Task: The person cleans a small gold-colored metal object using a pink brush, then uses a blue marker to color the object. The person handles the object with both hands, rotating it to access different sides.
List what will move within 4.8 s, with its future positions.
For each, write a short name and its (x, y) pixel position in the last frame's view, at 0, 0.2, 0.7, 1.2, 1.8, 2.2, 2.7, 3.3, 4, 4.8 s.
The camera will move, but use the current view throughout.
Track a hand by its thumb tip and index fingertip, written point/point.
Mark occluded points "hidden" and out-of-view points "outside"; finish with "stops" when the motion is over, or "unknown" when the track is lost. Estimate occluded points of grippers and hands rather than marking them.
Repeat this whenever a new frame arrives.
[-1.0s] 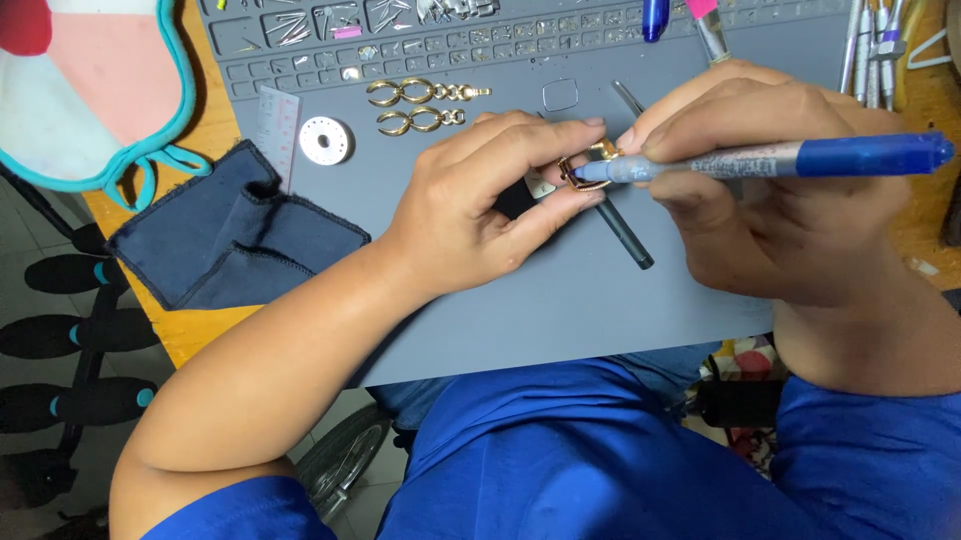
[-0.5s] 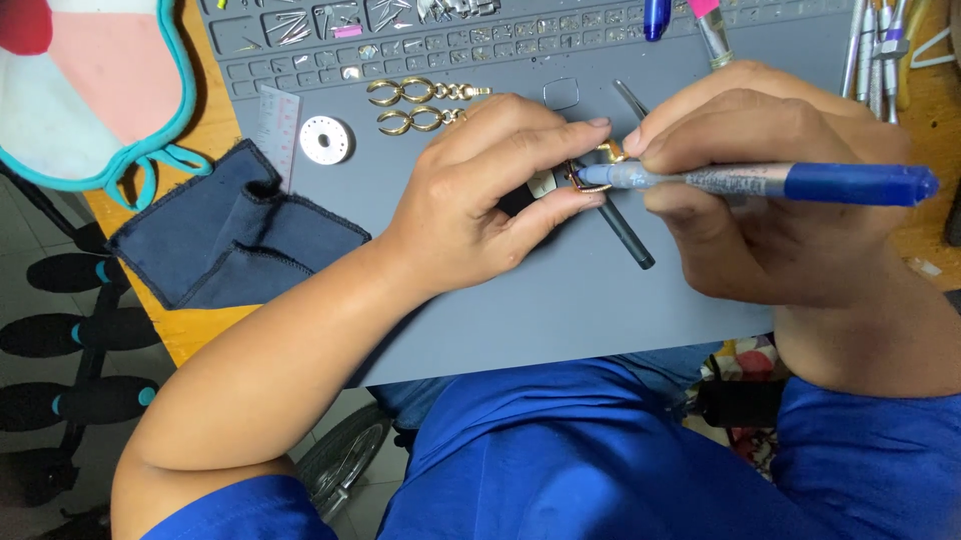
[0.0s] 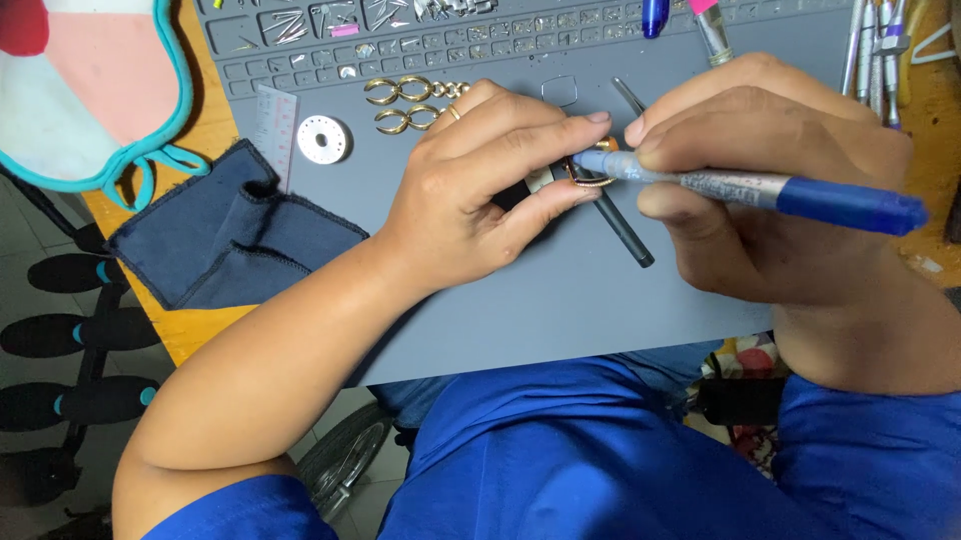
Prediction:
gold watch case: (592, 162) (596, 166) (598, 166) (599, 164) (598, 160) (594, 158) (598, 159) (563, 134) (594, 174) (565, 133)
blue marker: (743, 187) (746, 187) (746, 186) (755, 182) (761, 185) (751, 183) (753, 185) (875, 127) (702, 73) (836, 108)
left hand: (596, 190)/(602, 129) (594, 191)/(603, 132) (594, 188)/(606, 131) (594, 185)/(608, 129) (591, 178)/(598, 127) (596, 184)/(590, 123) (589, 173)/(597, 127) (562, 148)/(549, 114) (573, 215)/(593, 140) (562, 188)/(560, 80)
right hand: (651, 202)/(652, 158) (656, 206)/(650, 160) (653, 203)/(655, 157) (663, 197)/(662, 156) (664, 203)/(665, 150) (659, 198)/(661, 148) (663, 201)/(664, 155) (801, 121)/(800, 121) (616, 146)/(661, 97) (765, 113)/(751, 52)

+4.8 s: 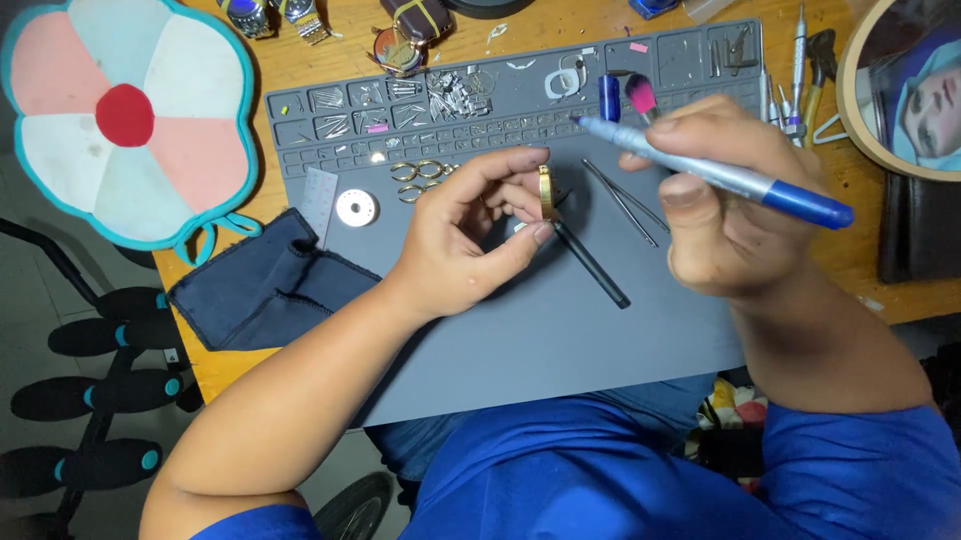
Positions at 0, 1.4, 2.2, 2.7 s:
blue marker: (709, 170) (668, 225) (674, 218) (672, 209)
right hand: (667, 173)/(655, 138) (626, 221)/(613, 198) (627, 216)/(611, 191) (621, 211)/(612, 183)

